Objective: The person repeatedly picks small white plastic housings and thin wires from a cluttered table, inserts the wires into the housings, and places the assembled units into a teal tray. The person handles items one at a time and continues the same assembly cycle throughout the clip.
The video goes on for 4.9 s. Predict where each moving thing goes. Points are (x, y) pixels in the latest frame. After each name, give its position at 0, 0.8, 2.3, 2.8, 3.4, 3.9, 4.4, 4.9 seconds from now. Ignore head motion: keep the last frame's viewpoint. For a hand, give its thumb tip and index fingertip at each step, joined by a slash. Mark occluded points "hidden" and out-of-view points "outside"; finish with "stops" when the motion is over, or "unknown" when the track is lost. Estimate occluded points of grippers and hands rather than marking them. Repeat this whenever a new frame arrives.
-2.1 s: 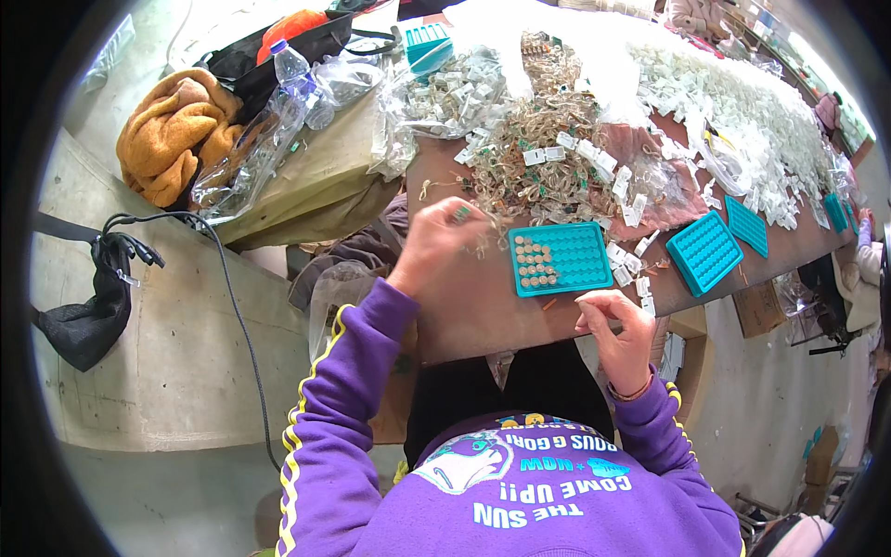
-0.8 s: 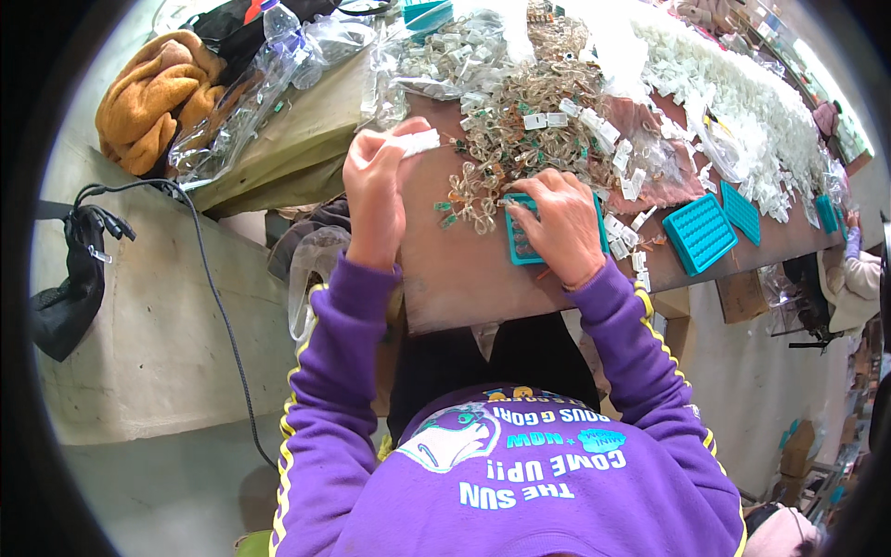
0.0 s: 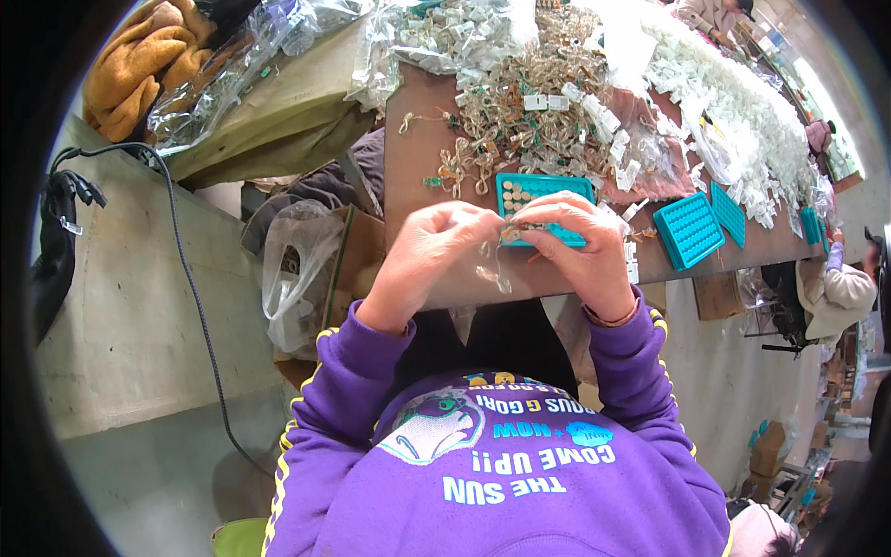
white hinged plastic housing: hidden (478, 241) (492, 256) (490, 261) (493, 245) (501, 247) (527, 284) (502, 250)
coiled LED wire with circuit board: (494, 265) (521, 258) (524, 321) (519, 260) (529, 301) (526, 311) (530, 361) (549, 293)
left hand: (488, 215)/(497, 224) (501, 243)/(507, 231) (509, 259)/(522, 260) (516, 266)/(507, 252) (504, 265)/(506, 235) (504, 277)/(493, 258) (524, 314)/(514, 291) (504, 273)/(493, 264)
right hand: (527, 238)/(522, 221) (541, 261)/(537, 258) (541, 275)/(535, 266) (531, 266)/(529, 256) (535, 267)/(521, 264) (517, 277)/(512, 273) (526, 301)/(526, 298) (526, 288)/(531, 286)

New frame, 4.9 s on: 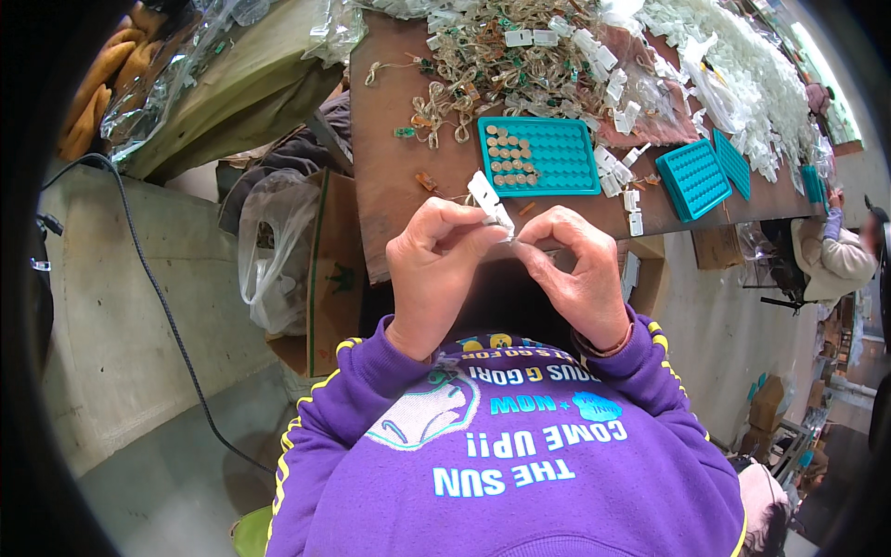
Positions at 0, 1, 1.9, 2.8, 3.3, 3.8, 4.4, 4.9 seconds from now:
white hinged plastic housing: (490, 205) (480, 169) (488, 158) (499, 161) (504, 165) (490, 160) (499, 160) (509, 170)
coiled LED wire with circuit board: (547, 251) (498, 232) (504, 226) (501, 230) (501, 236) (502, 230) (504, 232) (507, 243)
silver button cell battery: hidden hidden (527, 145) (497, 171) (500, 173) (491, 168) (499, 169) hidden
silver button cell battery: hidden hidden hidden hidden hidden hidden (526, 158) (508, 180)
left hand: (494, 230)/(481, 222) (459, 173)/(470, 170) (462, 162)/(474, 157) (480, 175)/(483, 169) (481, 171)/(488, 170) (468, 165)/(480, 164) (484, 171)/(487, 165) (499, 184)/(495, 180)
right hand: (521, 246)/(526, 243) (547, 180)/(553, 170) (538, 150)/(538, 142) (511, 183)/(513, 169) (517, 179)/(511, 161) (549, 159)/(543, 130) (535, 159)/(538, 151) (522, 184)/(525, 170)

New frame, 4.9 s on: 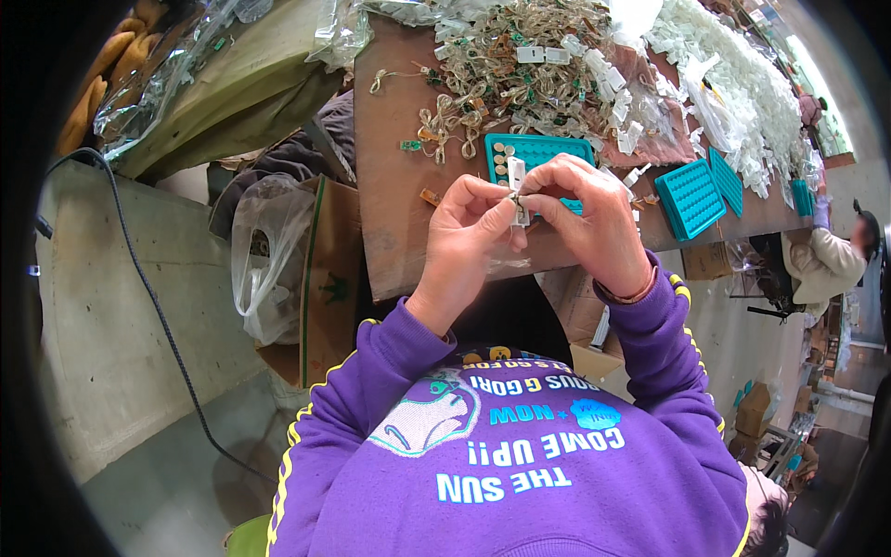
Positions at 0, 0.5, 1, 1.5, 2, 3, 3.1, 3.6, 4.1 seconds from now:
white hinged plastic housing: (518, 191) (508, 187) (519, 220) (536, 226) (521, 205) (510, 205) (504, 198) (505, 201) (508, 210)
coiled LED wire with circuit board: (514, 263) (506, 261) (516, 275) (536, 275) (523, 260) (524, 234) (506, 238) (518, 227) (517, 236)
left hand: (508, 204)/(503, 199) (488, 200)/(493, 190) (490, 208)/(528, 194) (523, 228)/(532, 208) (495, 200)/(518, 182) (485, 203)/(497, 183) (481, 198)/(495, 177) (479, 202)/(493, 181) (481, 208)/(497, 188)
right hand: (530, 205)/(534, 192) (523, 204)/(525, 176) (523, 236)/(528, 205) (533, 245)/(537, 212) (533, 236)/(541, 191) (660, 142)/(666, 143) (655, 144)/(659, 144) (659, 145)/(665, 133) (658, 144)/(661, 135)

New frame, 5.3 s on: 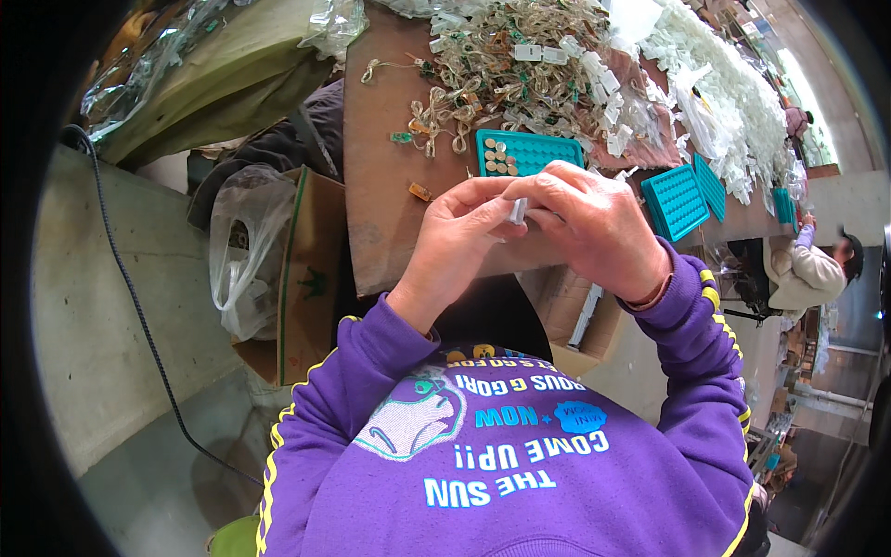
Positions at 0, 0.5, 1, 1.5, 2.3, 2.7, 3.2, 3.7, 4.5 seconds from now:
coiled LED wire with circuit board: hidden hidden hidden hidden hidden hidden (431, 126) (441, 135) (531, 226)
left hand: (498, 195)/(516, 177) (502, 198)/(522, 182) (491, 193)/(510, 181) (489, 195)/(509, 182) (474, 20)/outside (397, 68)/(389, 66) (424, 125)/(431, 109) (447, 119)/(450, 99) (520, 109)/(513, 72)
right hand: (539, 207)/(518, 195) (545, 205)/(529, 185) (542, 198)/(548, 188) (531, 201)/(533, 195) (562, 244)/(574, 221) (575, 249)/(574, 241) (532, 187)/(534, 174) (537, 179)/(536, 163) (590, 171)/(577, 145)

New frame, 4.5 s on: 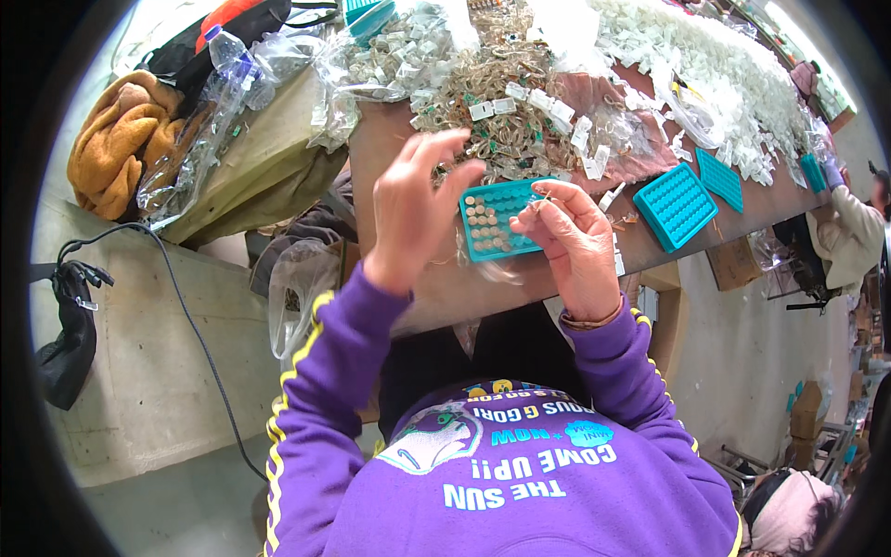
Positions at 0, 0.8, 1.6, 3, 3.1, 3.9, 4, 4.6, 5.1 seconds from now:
white hinged plastic housing: (493, 109) (498, 210) (467, 253) (473, 260) (472, 261) (466, 258) (465, 256) (452, 235) (459, 222)
coiled LED wire with circuit board: (504, 267) (572, 261) (533, 300) (496, 290) (496, 290) (483, 289) (478, 293) (483, 290) (488, 288)
left hand: (478, 167)/(462, 137) (489, 215)/(492, 205) (476, 274)/(449, 211) (484, 279)/(468, 270) (483, 280)/(468, 272) (462, 269)/(462, 266) (457, 266)/(458, 263) (439, 244)/(446, 240) (445, 231)/(458, 220)
right hand: (546, 206)/(534, 184) (549, 209)/(540, 206) (504, 254)/(498, 256) (503, 292)/(503, 291) (501, 299)/(502, 297) (489, 297)/(489, 297) (486, 295)/(486, 295) (519, 231)/(525, 220) (500, 200)/(499, 190)

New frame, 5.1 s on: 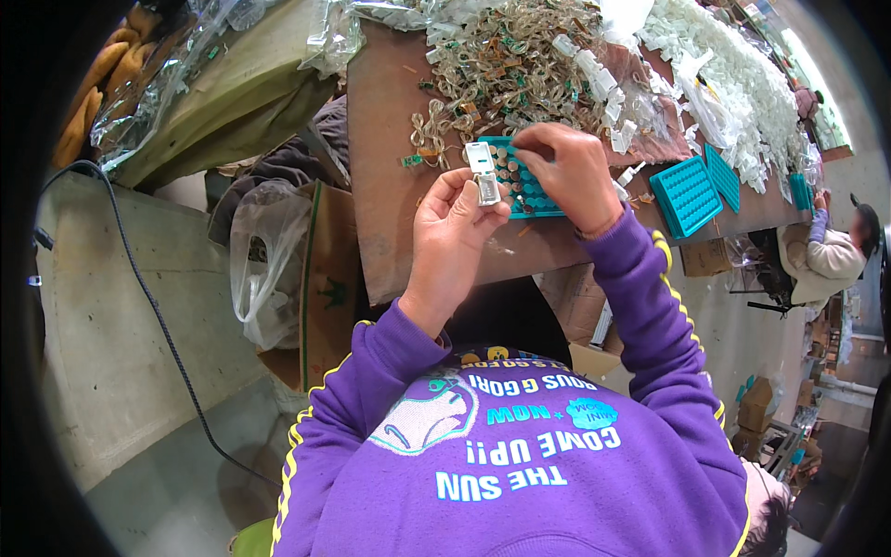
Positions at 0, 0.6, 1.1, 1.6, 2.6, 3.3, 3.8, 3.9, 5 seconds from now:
white hinged plastic housing: (483, 173) (492, 178) (495, 180) (481, 175) (486, 180) (501, 211) (516, 219) (526, 220) (501, 199)
coiled LED wire with circuit board: (505, 251) (502, 253) (499, 259) (495, 256) (496, 259) (504, 286) (514, 288) (524, 287) (516, 238)
silver button cell battery: (511, 149) (494, 185) (493, 187) (483, 184) hidden hidden hidden hidden hidden
left hand: (465, 181)/(477, 170) (477, 186)/(483, 181) (480, 188)/(488, 183) (461, 182)/(475, 175) (467, 187)/(478, 180) (478, 201)/(500, 185) (492, 212)/(516, 197) (509, 224)/(526, 204) (480, 202)/(487, 180)
right hand: (520, 155)/(521, 144) (512, 188)/(512, 178) (515, 192)/(508, 177) (522, 148)/(515, 128) (501, 195)/(500, 179) (503, 211)/(506, 185) (520, 232)/(521, 205) (527, 235)/(531, 213) (659, 149)/(660, 141)

